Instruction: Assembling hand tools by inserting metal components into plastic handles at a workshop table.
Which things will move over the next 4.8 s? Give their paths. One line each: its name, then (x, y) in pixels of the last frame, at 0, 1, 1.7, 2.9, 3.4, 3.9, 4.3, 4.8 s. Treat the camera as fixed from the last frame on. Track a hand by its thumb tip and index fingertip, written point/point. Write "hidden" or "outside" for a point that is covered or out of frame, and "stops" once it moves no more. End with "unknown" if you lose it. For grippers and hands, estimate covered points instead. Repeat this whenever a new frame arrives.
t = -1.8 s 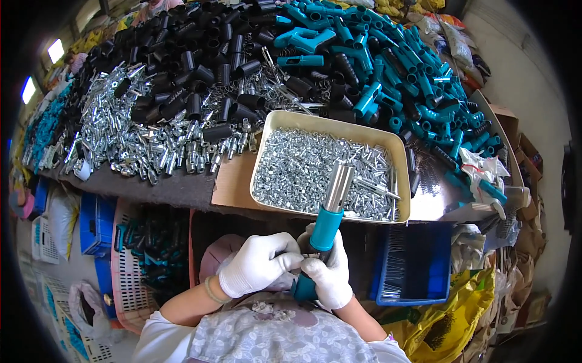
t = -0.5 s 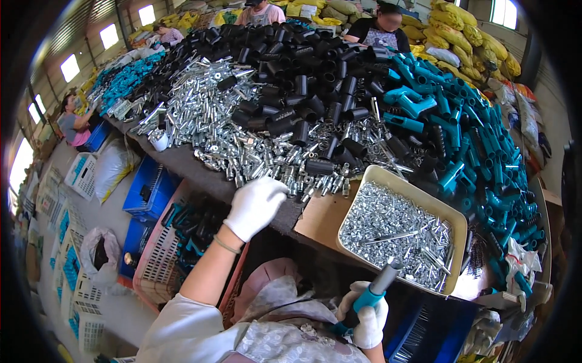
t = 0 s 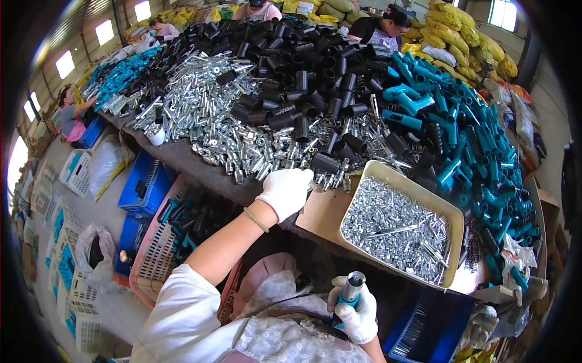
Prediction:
teal tool with metal barrel and black grip: (349, 298) (333, 290) (336, 279) (340, 298) (343, 298) (304, 299) (305, 300) (319, 293)
left hand: (306, 185)/(303, 184) (306, 253)/(307, 249) (300, 248)/(302, 246) (292, 288)/(303, 286) (295, 300)/(311, 260) (295, 303)/(311, 282) (317, 297)/(316, 282) (320, 294)/(322, 277)
right hand: (332, 305)/(335, 284) (318, 288)/(327, 264) (314, 276)/(323, 259) (317, 301)/(324, 285) (349, 306)/(343, 287) (319, 263)/(317, 260) (319, 270)/(318, 267) (312, 268)/(316, 264)

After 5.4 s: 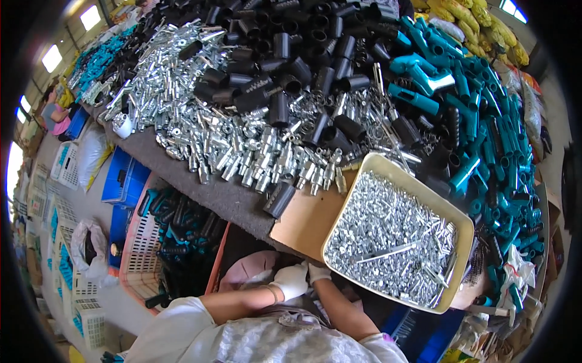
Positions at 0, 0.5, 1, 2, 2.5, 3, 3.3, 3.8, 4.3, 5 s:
teal tool with metal barrel and black grip: (306, 275) (325, 269) (122, 239) hidden hidden hidden hidden hidden hidden hidden
stepped metal piston rod: hidden hidden hidden hidden hidden hidden hidden (345, 120) (332, 236) (326, 211)
black plastic sleeve: hidden hidden hidden hidden hidden hidden hidden (385, 142) (341, 230) (341, 230)
left hand: (310, 281)/(307, 275) (308, 279)/(314, 263) (125, 254)/(116, 235) (279, 205)/(288, 183) (388, 151)/(391, 144) (410, 165)/(414, 164) (407, 155)/(406, 154) (350, 111)/(355, 110) (317, 228)/(322, 221) (302, 197)/(306, 194)
right hand: (309, 255)/(316, 247) (340, 246)/(340, 240) (345, 271)/(338, 266) (311, 294)/(304, 278) (333, 309)/(327, 292) (456, 208)/(453, 196) (441, 152)/(443, 139) (412, 141)/(426, 136) (404, 217)/(420, 200) (425, 145)/(424, 146)

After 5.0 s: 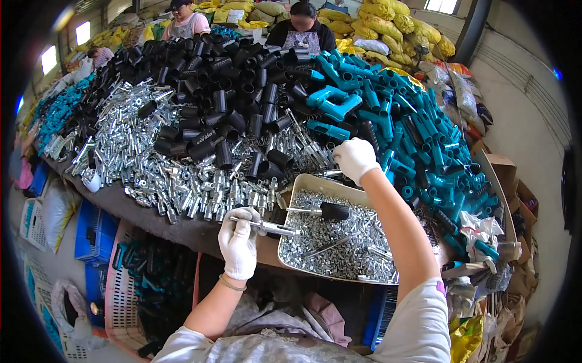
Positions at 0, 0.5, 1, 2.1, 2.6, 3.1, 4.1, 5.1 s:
stepped metal piston rod: (266, 226) (267, 228) (271, 228) (268, 226) (279, 274) (260, 294) (256, 263) (284, 266)
slotted metal barrel: hidden hidden hidden (327, 146) (317, 286) (263, 294) (263, 268) (289, 269)
coil spring: hidden hidden hidden hidden hidden hidden (370, 171) (343, 285)
left hand: (244, 219)/(247, 217) (247, 221)/(251, 219) (253, 221)/(256, 221) (245, 219)/(250, 217) (256, 268)/(267, 262) (271, 312)/(270, 288) (242, 255)/(232, 222) (260, 258)/(256, 230)
right hand: (337, 157)/(337, 159) (329, 153)/(331, 155) (320, 158)/(325, 158) (322, 153)/(326, 147) (314, 296)/(310, 276) (333, 219)/(333, 213) (390, 170)/(390, 165) (352, 295)/(355, 281)

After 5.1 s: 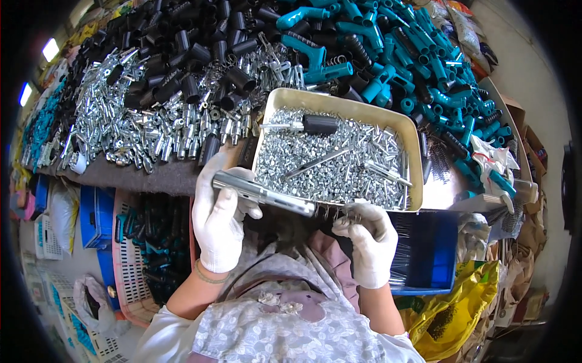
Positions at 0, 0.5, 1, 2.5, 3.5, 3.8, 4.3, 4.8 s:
slotted metal barrel: (266, 195) (272, 224) (404, 143) (365, 190) (299, 262) (293, 263) (287, 247) (292, 245)
coil spring: (338, 213) (308, 229) (387, 187) (355, 232) (330, 260) (321, 250) (310, 236) (317, 233)
left hand: (226, 185)/(223, 155) (273, 237)/(271, 205) (234, 247)/(233, 241) (210, 236)/(213, 215) (294, 274)/(303, 250) (291, 275)/(298, 254) (281, 259)/(278, 241) (285, 258)/(284, 239)
right hand: (349, 226)/(352, 208) (309, 233)/(294, 222) (402, 170)/(384, 157) (372, 215)/(339, 197) (335, 257)/(315, 251) (317, 263)/(306, 251) (395, 234)/(391, 230) (401, 236)/(401, 235)

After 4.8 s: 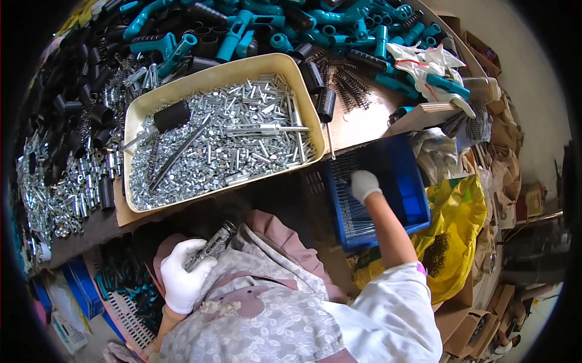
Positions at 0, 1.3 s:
slotted metal barrel: (212, 247) (175, 264)
coil spring: (232, 223) (189, 235)
left hand: (211, 262)/(200, 244) (183, 275)/(167, 257)
right hand: (351, 180)/(351, 180) (223, 255)/(222, 247)

